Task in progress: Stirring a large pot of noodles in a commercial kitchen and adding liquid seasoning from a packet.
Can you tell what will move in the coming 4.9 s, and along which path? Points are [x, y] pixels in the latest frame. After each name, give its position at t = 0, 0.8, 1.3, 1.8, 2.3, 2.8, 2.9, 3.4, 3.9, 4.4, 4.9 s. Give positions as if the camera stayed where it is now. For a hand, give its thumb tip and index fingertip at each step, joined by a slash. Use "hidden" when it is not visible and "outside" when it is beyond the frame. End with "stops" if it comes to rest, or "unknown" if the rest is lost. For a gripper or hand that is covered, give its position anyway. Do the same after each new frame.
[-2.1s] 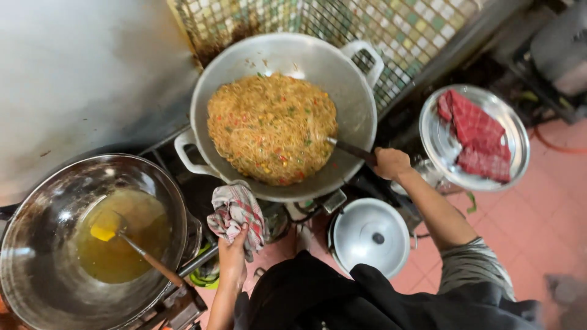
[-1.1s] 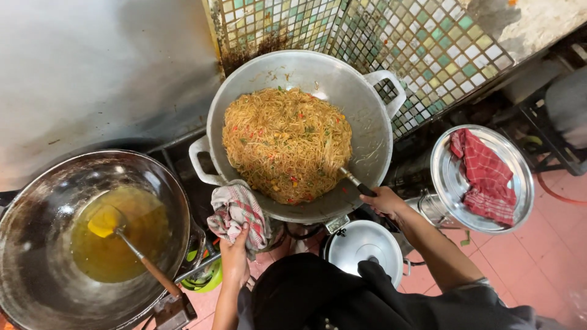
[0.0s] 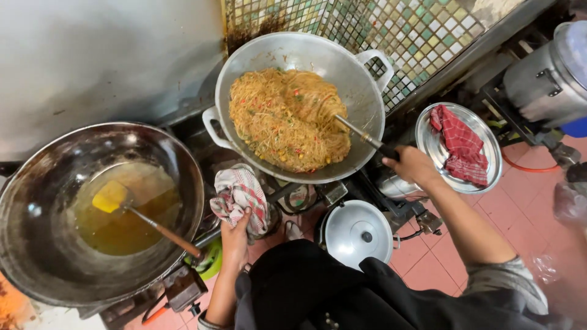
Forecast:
long metal spatula with dark wooden handle: [369, 139] [391, 118] [374, 102] [327, 114] [350, 136] [380, 135] [386, 125] [388, 118] [331, 123] [348, 130] [341, 143]
white cloth with red stripes: [239, 197] [237, 208] [241, 184] [238, 186] [238, 203] [238, 208] [237, 209] [253, 197] [252, 185] [238, 194] [232, 207]
left hand: [247, 210]/[245, 201] [245, 222]/[242, 212] [248, 194]/[247, 195] [248, 194]/[242, 190] [248, 210]/[247, 214] [247, 218]/[247, 217] [247, 218]/[246, 215] [261, 206]/[262, 206] [260, 193]/[260, 196] [246, 203]/[248, 206] [241, 217]/[242, 215]
right hand: [382, 161]/[391, 156] [409, 131]/[408, 115] [391, 100]/[395, 100] [334, 120]/[333, 124] [363, 146]/[363, 140] [408, 150]/[393, 131] [410, 138]/[399, 120] [404, 114]/[406, 112] [338, 128]/[340, 135] [357, 138]/[358, 136] [351, 155]/[356, 148]

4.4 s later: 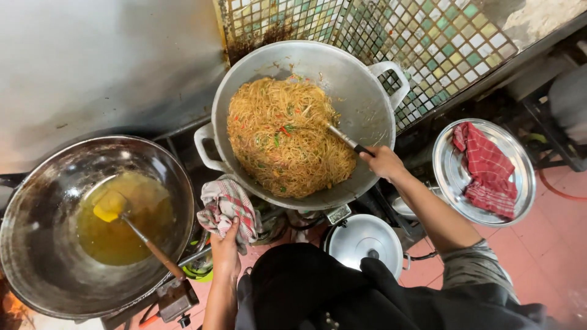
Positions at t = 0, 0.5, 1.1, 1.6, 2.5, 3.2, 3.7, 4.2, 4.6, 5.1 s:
long metal spatula with dark wooden handle: [352, 144] [340, 161] [317, 152] [331, 149] [380, 152] [334, 131] [355, 150] [373, 140] [377, 148] [347, 179]
white cloth with red stripes: [227, 209] [220, 223] [214, 239] [206, 243] [235, 216] [231, 221] [227, 227] [224, 234] stops
left hand: [235, 219]/[237, 221] [227, 234]/[229, 232] [221, 252]/[225, 253] [214, 257]/[216, 248] [239, 227]/[239, 223] [237, 230]/[238, 233] [234, 236]/[236, 232] [229, 247]/[232, 242] [224, 248]/[227, 246] [229, 246]/[232, 240]
right hand: [361, 155]/[363, 151] [349, 176]/[355, 167] [334, 166]/[332, 148] [353, 163]/[344, 140] [400, 151]/[414, 142] [337, 142]/[342, 138] [363, 168]/[367, 154] [392, 151]/[392, 139] [391, 131]/[398, 119] [355, 191]/[363, 191]

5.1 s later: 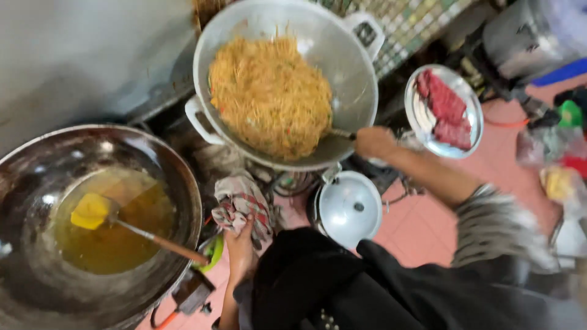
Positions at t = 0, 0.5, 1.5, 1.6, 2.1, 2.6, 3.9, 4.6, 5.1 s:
long metal spatula with dark wooden handle: [349, 135] [333, 100] [357, 126] [360, 123] [347, 99] [350, 97] [347, 117] [336, 76] [379, 40]
white cloth with red stripes: [243, 207] [242, 203] [253, 192] [248, 193] [241, 207] [233, 224] [244, 198] [267, 165] [258, 162]
left hand: [251, 216]/[252, 211] [250, 215]/[252, 211] [262, 201]/[262, 197] [258, 203]/[261, 205] [252, 217]/[247, 208] [244, 234]/[243, 229] [254, 209]/[250, 202] [278, 174]/[275, 169] [268, 170]/[265, 167]
right hand: [359, 145]/[365, 144] [336, 105]/[344, 105] [358, 134]/[358, 136] [361, 131]/[361, 133] [354, 115]/[360, 110] [372, 112]/[365, 89] [361, 134]/[361, 117] [345, 88]/[347, 82] [387, 49]/[387, 39]

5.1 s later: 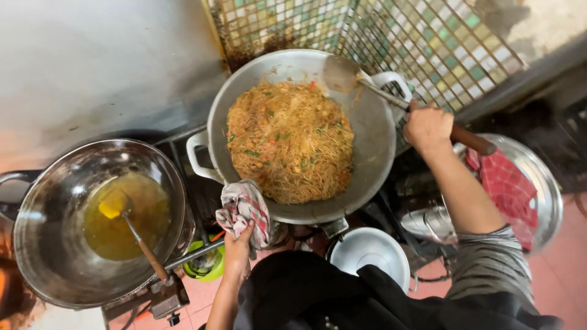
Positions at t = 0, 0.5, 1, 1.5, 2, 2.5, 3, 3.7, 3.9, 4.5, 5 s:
long metal spatula with dark wooden handle: [404, 105] [303, 83] [364, 125] [386, 71] [302, 79] [376, 99] [390, 67] [324, 83] [348, 96] [421, 133] [376, 129]
white cloth with red stripes: [243, 211] [223, 233] [225, 220] [229, 224] [219, 240] [225, 222] [228, 214] [210, 237] [210, 230] [216, 224] [199, 239]
left hand: [250, 222]/[250, 216] [234, 240]/[230, 233] [237, 230]/[238, 231] [239, 234]/[239, 229] [231, 246]/[230, 243] [237, 230]/[236, 232] [239, 224]/[237, 224] [220, 243]/[221, 246] [221, 238]/[225, 244] [226, 236]/[228, 237] [208, 247]/[210, 245]
right hand: [411, 115]/[415, 105] [313, 84]/[315, 77] [389, 123]/[374, 112] [390, 78]/[398, 66] [311, 82]/[319, 71] [385, 106]/[384, 86] [390, 73]/[405, 64] [329, 88]/[349, 78] [353, 101]/[370, 85] [424, 145]/[451, 142] [385, 131]/[402, 124]

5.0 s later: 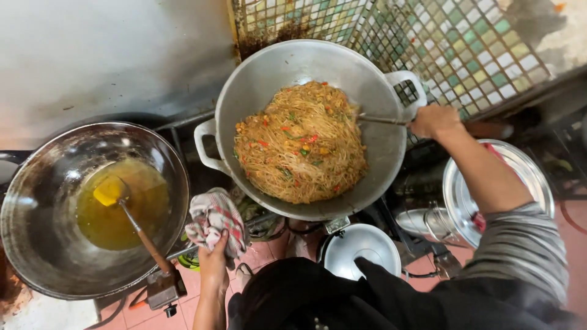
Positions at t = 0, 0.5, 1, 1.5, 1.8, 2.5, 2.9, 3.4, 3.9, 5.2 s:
long metal spatula with dark wooden handle: [396, 122] [354, 137] [378, 138] [373, 178] [404, 169] [406, 161] [356, 145] [377, 143] [365, 154] [400, 151]
white cloth with red stripes: [216, 222] [235, 208] [219, 217] [203, 233] [208, 229] [235, 204] [244, 200] [237, 207] [211, 223] [226, 205]
left hand: [225, 231]/[226, 229] [244, 220]/[246, 221] [228, 229]/[229, 225] [210, 246]/[212, 248] [213, 243]/[215, 246] [240, 214]/[241, 208] [251, 210]/[251, 211] [244, 218]/[245, 219] [217, 236]/[220, 230] [233, 212]/[232, 212]
right hand: [406, 125]/[423, 118] [358, 143]/[358, 146] [381, 150]/[388, 145] [377, 192]/[386, 183] [409, 184]/[419, 166] [407, 164]/[422, 170] [353, 147]/[356, 152] [380, 153]/[383, 150] [369, 166]/[378, 160] [407, 154]/[418, 156]

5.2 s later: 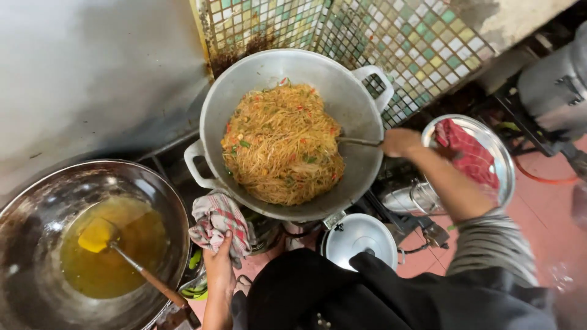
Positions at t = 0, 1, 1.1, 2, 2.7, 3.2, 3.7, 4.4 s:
long metal spatula with dark wooden handle: [374, 144] [347, 142] [354, 147] [370, 177] [337, 158] [356, 180] [365, 179] [348, 183]
white cloth with red stripes: [220, 226] [222, 231] [219, 236] [220, 244] [260, 221] [249, 233] [237, 237] [225, 254]
left hand: [229, 232]/[228, 232] [231, 243]/[233, 250] [228, 247]/[229, 252] [227, 256]/[228, 251] [267, 232]/[266, 224] [256, 244]/[258, 246] [243, 249]/[245, 242] [232, 269]/[236, 263]
right hand: [380, 146]/[390, 146] [355, 155]/[358, 147] [364, 162]/[368, 149] [374, 182]/[394, 186] [334, 162]/[342, 168] [357, 188]/[361, 184] [365, 188]/[369, 188] [351, 195]/[362, 189]

